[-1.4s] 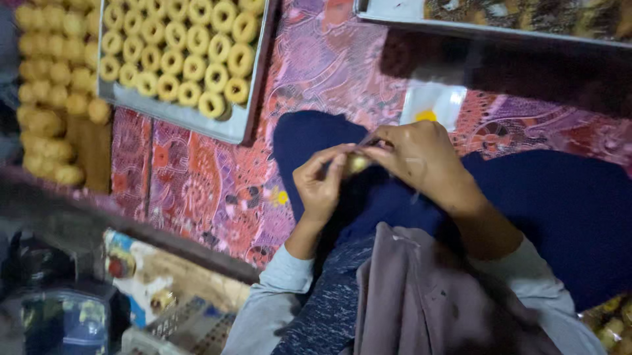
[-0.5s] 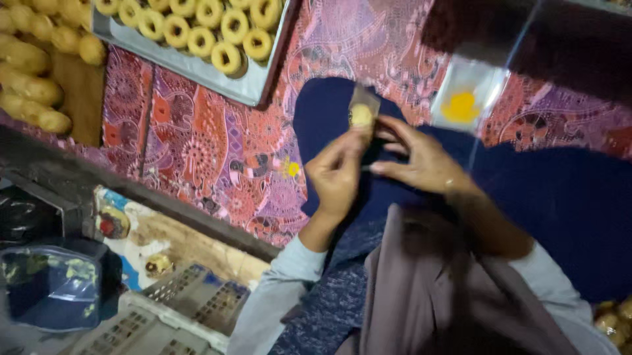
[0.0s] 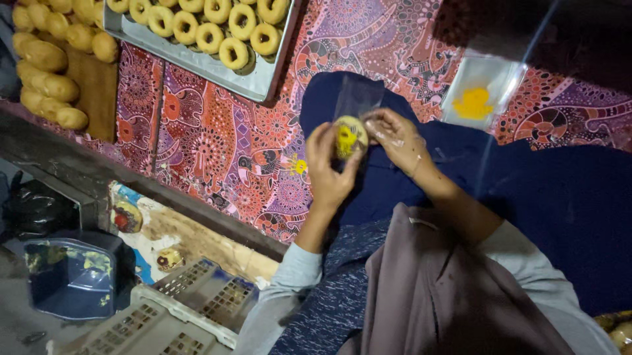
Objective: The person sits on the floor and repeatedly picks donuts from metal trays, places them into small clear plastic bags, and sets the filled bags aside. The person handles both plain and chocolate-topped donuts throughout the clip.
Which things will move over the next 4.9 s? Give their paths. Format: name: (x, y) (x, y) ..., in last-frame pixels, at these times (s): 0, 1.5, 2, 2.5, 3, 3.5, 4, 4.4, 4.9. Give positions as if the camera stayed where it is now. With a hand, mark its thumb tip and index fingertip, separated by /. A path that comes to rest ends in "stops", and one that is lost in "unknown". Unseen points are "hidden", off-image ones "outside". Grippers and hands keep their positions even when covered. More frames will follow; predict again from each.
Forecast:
chocolate-topped donut: (349, 137) hidden (534, 119) stops
clear plastic bag with yellow logo: (353, 126) hidden hidden hidden (532, 120) stops
chocolate sprinkle donut: hidden hidden hidden hidden outside outside outside (561, 23) (367, 170)
clear plastic bag with yellow logo: hidden (482, 87) (527, 74) outside outside outside outside (562, 27) (369, 157)
left hand: (352, 149)/(334, 125) (483, 97)/(491, 88) (520, 80)/(532, 67) (629, 69)/outside outside outside outside (565, 151)/(607, 133) (351, 137)/(356, 136)
right hand: (368, 124)/(362, 119) (523, 75)/(544, 67) (561, 96)/(568, 75) (612, 90)/outside outside outside outside (545, 64)/(600, 20) (376, 157)/(384, 159)

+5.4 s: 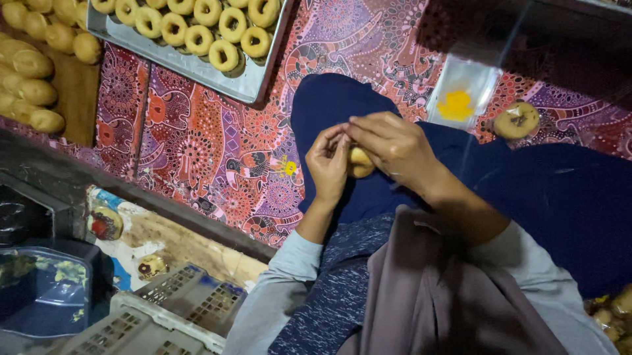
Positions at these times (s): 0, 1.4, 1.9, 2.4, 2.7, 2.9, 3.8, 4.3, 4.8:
chocolate sprinkle donut: (359, 161) (371, 145) (355, 131) (391, 131) (514, 122) (504, 118) outside hidden hidden
clear plastic bag with yellow logo: (359, 158) (367, 138) (357, 128) (387, 130) (511, 121) (504, 118) outside hidden hidden
left hand: (347, 136)/(347, 126) (359, 151)/(359, 139) (331, 140)/(335, 144) (375, 140)/(372, 145) (492, 114)/(480, 104) (509, 119)/(493, 113) (603, 154)/outside (497, 85)/(495, 67) (503, 81)/(506, 72)
right hand: (358, 142)/(349, 125) (368, 169)/(367, 132) (388, 120)/(377, 124) (403, 121)/(409, 108) (544, 110)/(547, 109) (541, 101)/(549, 101) outside unknown

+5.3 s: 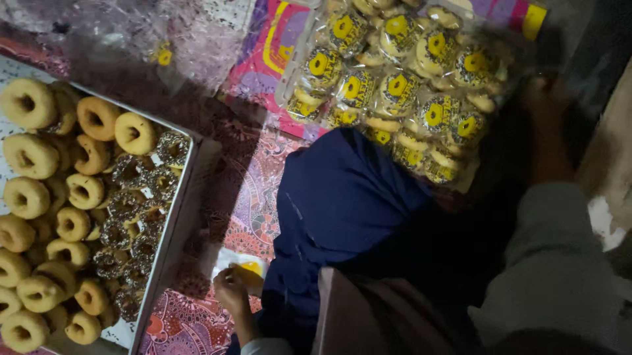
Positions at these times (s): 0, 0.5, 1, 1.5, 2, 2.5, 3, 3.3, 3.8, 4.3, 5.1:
chocolate sprinkle donut: hidden hidden hidden (159, 190) (159, 190) (146, 197) (135, 245) (158, 339) outside outside outside
clear plastic bag with yellow logo: hidden (228, 270) (191, 322) (178, 319) (198, 328) (146, 310) (131, 330) (135, 353) outside outside outside
left hand: (233, 264)/(230, 264) (232, 261)/(230, 257) (217, 283)/(189, 285) (225, 297)/(220, 295) (223, 317)/(220, 285) (151, 281)/(147, 280) (141, 320)/(138, 303) (147, 338)/(134, 320) (243, 352)/outside outside outside
right hand: (527, 73)/(545, 73) (367, 75)/(384, 24) (225, 275)/(220, 270) (234, 291)/(210, 294) (235, 311)/(216, 304) (154, 220)/(160, 207) (162, 249)/(124, 216) (198, 318)/(161, 310) (218, 344)/(191, 338) outside outside

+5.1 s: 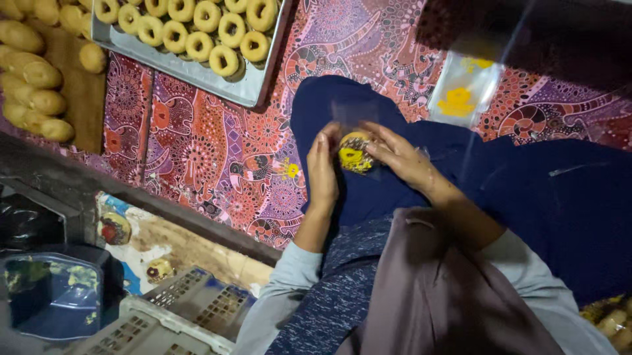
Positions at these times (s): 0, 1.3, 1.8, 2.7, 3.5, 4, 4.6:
chocolate sprinkle donut: (357, 152) (516, 135) stops
clear plastic bag with yellow logo: (355, 143) (516, 135) stops
clear plastic bag with yellow logo: hidden (482, 61) (471, 70) (478, 112) (467, 43) outside outside
left hand: (323, 131)/(339, 121) (510, 87)/(521, 74) (513, 80)/(516, 76) (478, 98)/(492, 87) (436, 61)/(440, 53) (437, 52)/(399, 4) outside
right hand: (366, 144)/(358, 123) (544, 101)/(558, 87) (540, 85)/(550, 65) (517, 107)/(561, 56) (449, 84)/(451, 54) (442, 46)/outside outside

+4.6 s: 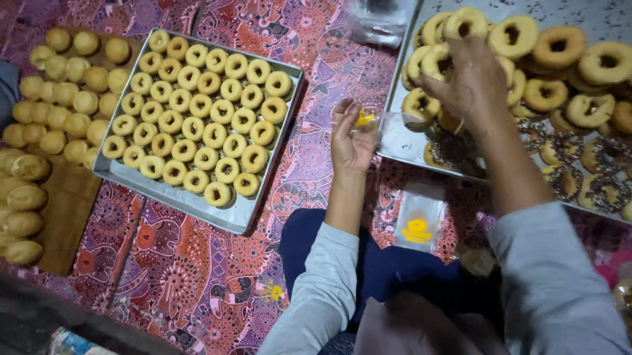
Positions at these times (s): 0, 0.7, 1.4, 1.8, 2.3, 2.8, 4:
chocolate sprinkle donut: (439, 64) (389, 165) (343, 257) (320, 303) (325, 296) (324, 298) (412, 284)
clear plastic bag with yellow logo: (373, 123) (368, 146) (354, 237) (329, 270) (329, 271) (320, 284) (398, 275)
left hand: (353, 112)/(349, 105) (333, 134)/(353, 119) (344, 244)/(345, 236) (315, 260)/(317, 252) (315, 271)/(317, 261) (300, 277)/(307, 252) (391, 281)/(384, 282)
right hand: (425, 87)/(448, 49) (386, 185)/(407, 155) (360, 239)/(354, 225) (325, 280)/(325, 272) (364, 251)/(365, 240) (329, 307)/(328, 269) (406, 299)/(421, 257)

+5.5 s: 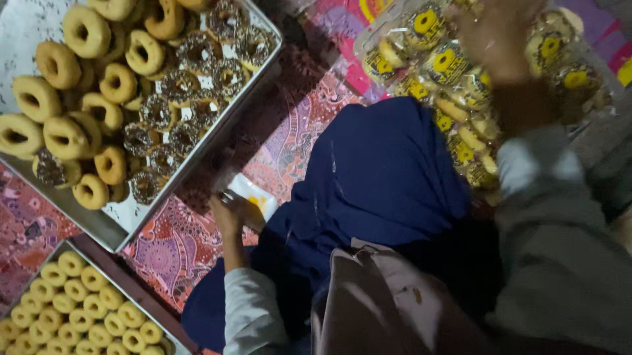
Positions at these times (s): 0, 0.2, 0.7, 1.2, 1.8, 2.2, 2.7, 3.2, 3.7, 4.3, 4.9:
chocolate sprinkle donut: (53, 169) (53, 169) (53, 169) (53, 169) (53, 169) (53, 169) (158, 270) (153, 301) outside (223, 346) (236, 333)
clear plastic bag with yellow logo: (229, 189) (229, 188) (226, 199) (207, 223) (158, 264) (145, 274) (140, 278) (142, 309) outside (226, 340) (235, 324)
left hand: (239, 193)/(223, 187) (239, 196)/(235, 193) (236, 207)/(220, 201) (220, 236)/(215, 237) (156, 267)/(145, 258) (121, 293)/(121, 286) (130, 295)/(119, 280) (190, 308)/(151, 315) outside/(194, 353) (212, 346)/(210, 340) (217, 350)/(220, 331)

